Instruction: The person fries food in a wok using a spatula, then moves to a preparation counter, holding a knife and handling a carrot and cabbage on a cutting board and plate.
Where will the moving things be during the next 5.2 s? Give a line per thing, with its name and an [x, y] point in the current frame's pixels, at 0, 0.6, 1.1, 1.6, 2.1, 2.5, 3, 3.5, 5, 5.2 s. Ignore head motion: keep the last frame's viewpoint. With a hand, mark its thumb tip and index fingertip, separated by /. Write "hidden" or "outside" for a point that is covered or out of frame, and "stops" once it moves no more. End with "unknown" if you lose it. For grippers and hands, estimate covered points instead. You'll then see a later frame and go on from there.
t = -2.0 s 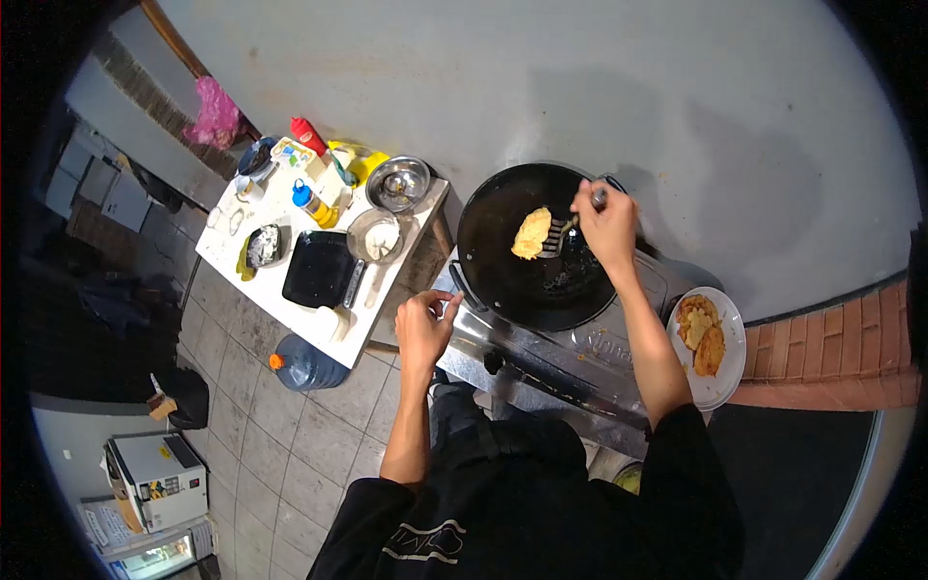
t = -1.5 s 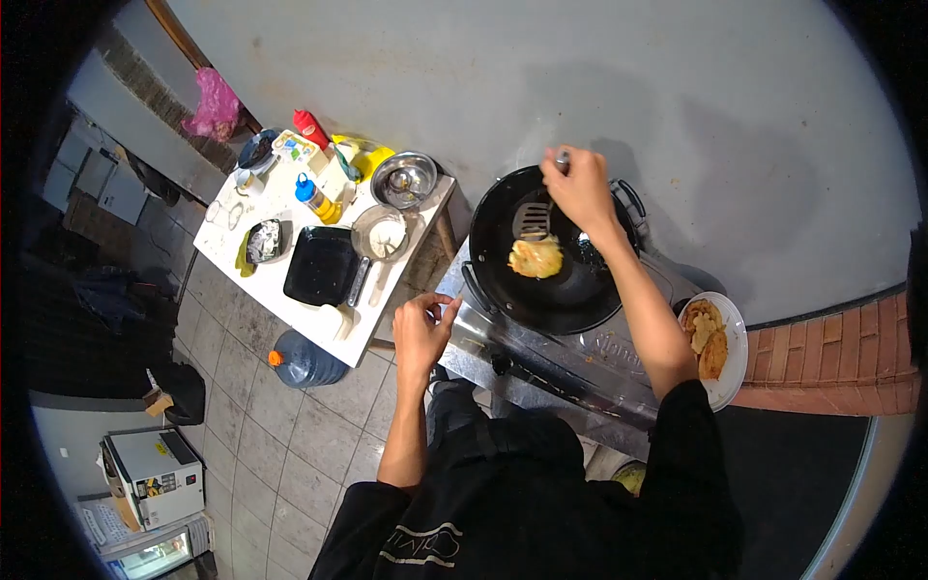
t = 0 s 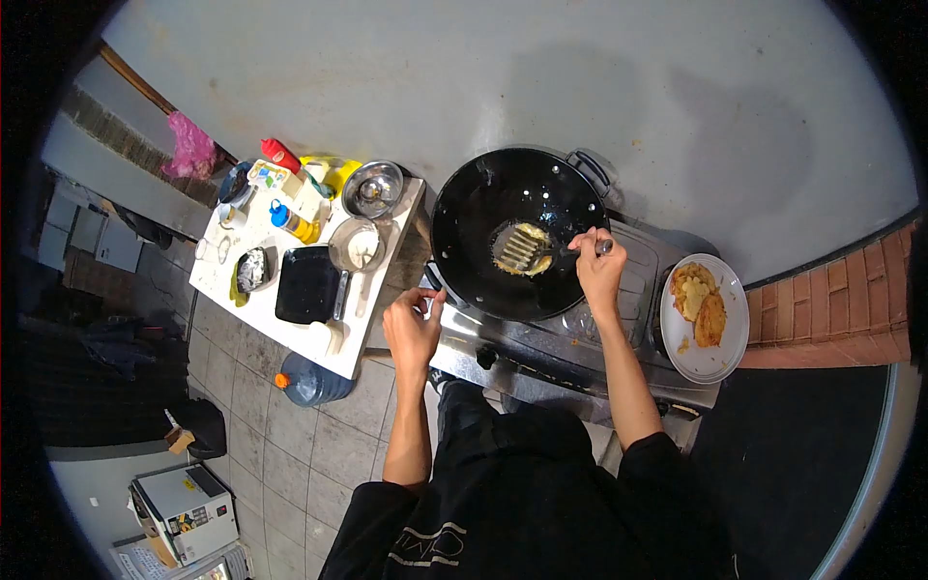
right hand: [587, 231]/[577, 249] [600, 222]/[587, 240] [584, 240]/[568, 258] [578, 241]/[568, 256] [573, 251]/[569, 267] [572, 254]/[571, 271] [571, 259]/[568, 275] [571, 258]/[565, 272] [576, 250]/[570, 265] [576, 251]/[569, 266]

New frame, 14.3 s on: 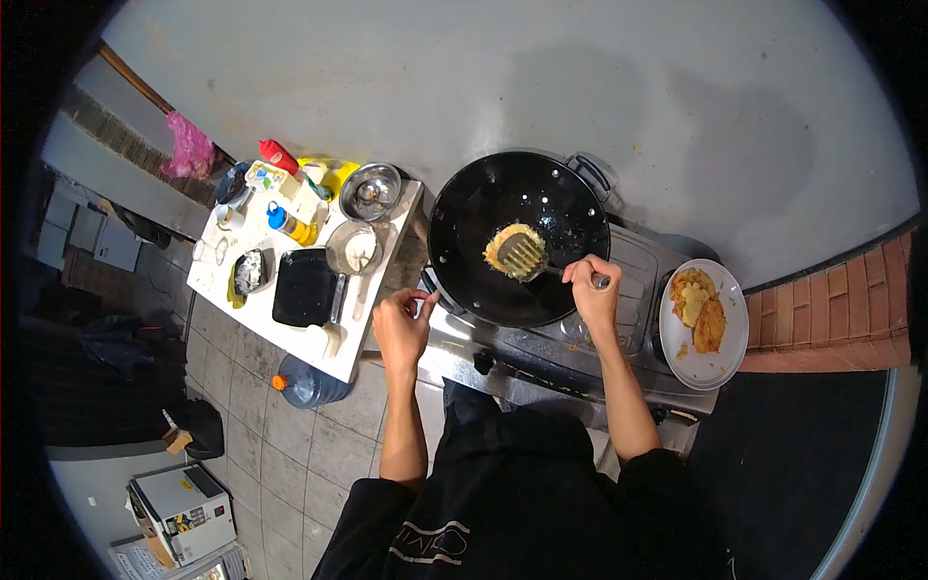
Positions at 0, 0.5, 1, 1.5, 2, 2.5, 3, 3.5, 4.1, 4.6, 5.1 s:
right hand: [582, 263]/[572, 278] [577, 247]/[568, 262] [578, 253]/[568, 266] [582, 251]/[573, 264] [577, 258]/[565, 269] [566, 256]/[562, 269] [582, 268]/[572, 279] [575, 264]/[574, 281] [584, 251]/[573, 265] [580, 246]/[572, 258] [563, 253]/[561, 266]

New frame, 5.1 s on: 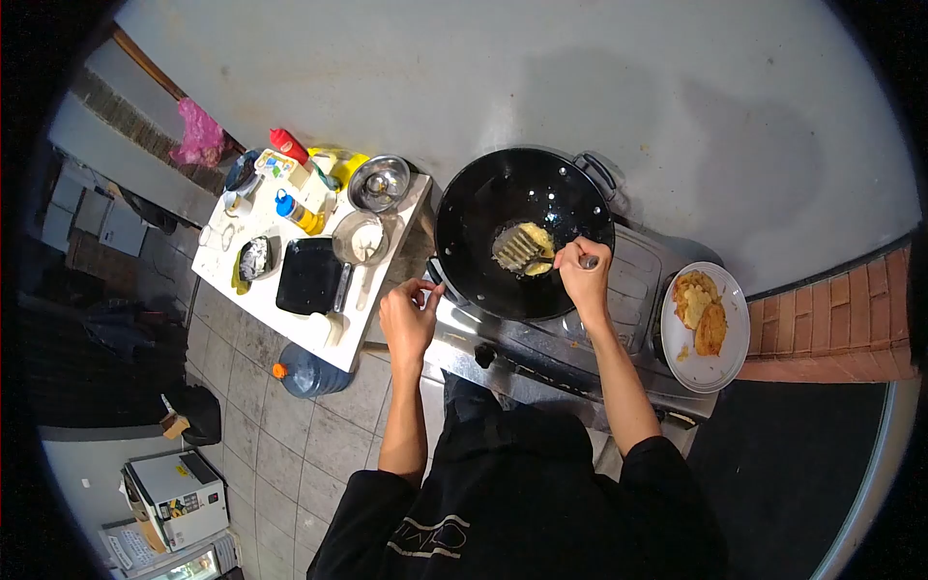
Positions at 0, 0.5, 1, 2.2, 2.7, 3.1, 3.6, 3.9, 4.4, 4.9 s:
right hand: [568, 249]/[565, 262] [591, 245]/[581, 257] [590, 250]/[580, 262] [570, 245]/[571, 262] [577, 247]/[571, 261] [584, 242]/[580, 256] [581, 242]/[577, 258] [584, 253]/[573, 264] [574, 252]/[567, 266] [576, 257]/[566, 268]

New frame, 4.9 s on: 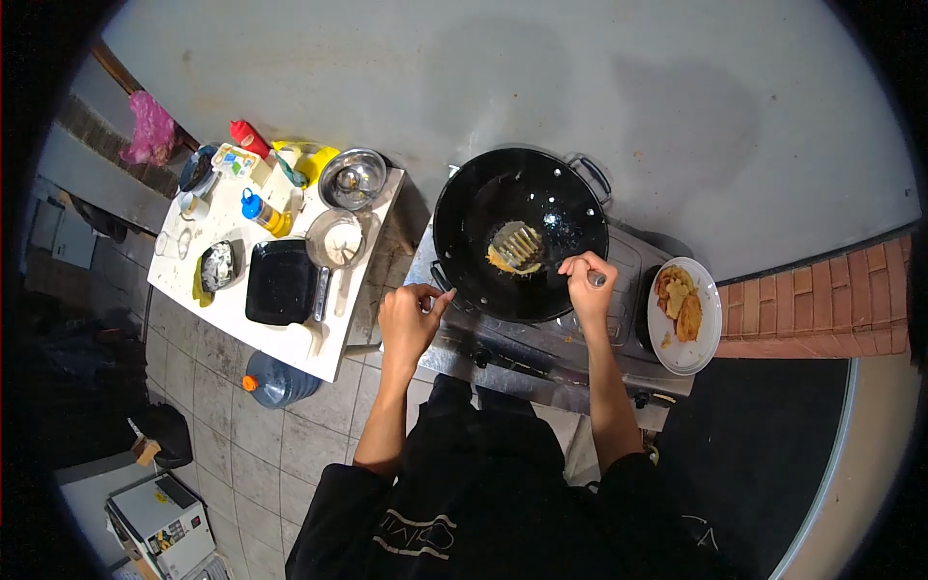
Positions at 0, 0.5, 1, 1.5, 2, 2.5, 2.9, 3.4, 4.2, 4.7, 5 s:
metal slotted spatula: [547, 260] [548, 259] [550, 255] [551, 257] [575, 256] [555, 262] stops
right hand: [579, 260]/[570, 271] [575, 262]/[570, 276] [578, 255]/[570, 267] [579, 257]/[577, 274] [604, 242]/[596, 258] [588, 256]/[583, 274] [583, 260]/[583, 278] [580, 255]/[571, 269] [576, 261]/[572, 276] [580, 254]/[582, 273] [581, 256]/[581, 275]

